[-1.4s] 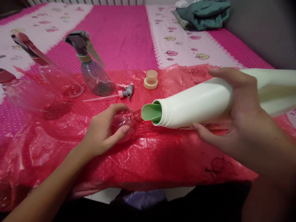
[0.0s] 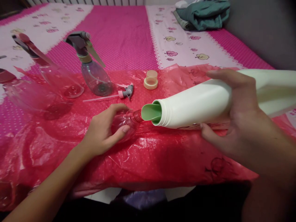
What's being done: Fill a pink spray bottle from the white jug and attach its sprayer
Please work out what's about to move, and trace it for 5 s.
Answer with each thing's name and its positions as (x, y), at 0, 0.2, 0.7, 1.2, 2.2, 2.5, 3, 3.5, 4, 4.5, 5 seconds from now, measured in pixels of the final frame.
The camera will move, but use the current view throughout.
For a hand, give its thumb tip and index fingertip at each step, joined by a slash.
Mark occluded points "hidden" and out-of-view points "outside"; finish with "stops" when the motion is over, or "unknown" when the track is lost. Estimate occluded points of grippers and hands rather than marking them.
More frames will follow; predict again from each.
right hand: (203, 125)/(204, 75) (198, 125)/(205, 74) (199, 123)/(207, 72) (205, 123)/(209, 70) (194, 126)/(210, 69) (196, 123)/(212, 65) (199, 124)/(222, 57) (196, 122)/(228, 52) (200, 122)/(228, 56) (201, 122)/(224, 56) (196, 124)/(230, 53)

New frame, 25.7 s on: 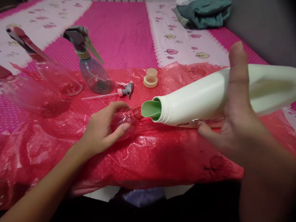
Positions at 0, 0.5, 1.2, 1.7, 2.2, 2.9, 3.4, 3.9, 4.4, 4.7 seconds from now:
right hand: (196, 122)/(234, 47) (192, 121)/(231, 50) (193, 121)/(230, 51) (197, 121)/(227, 53) unknown

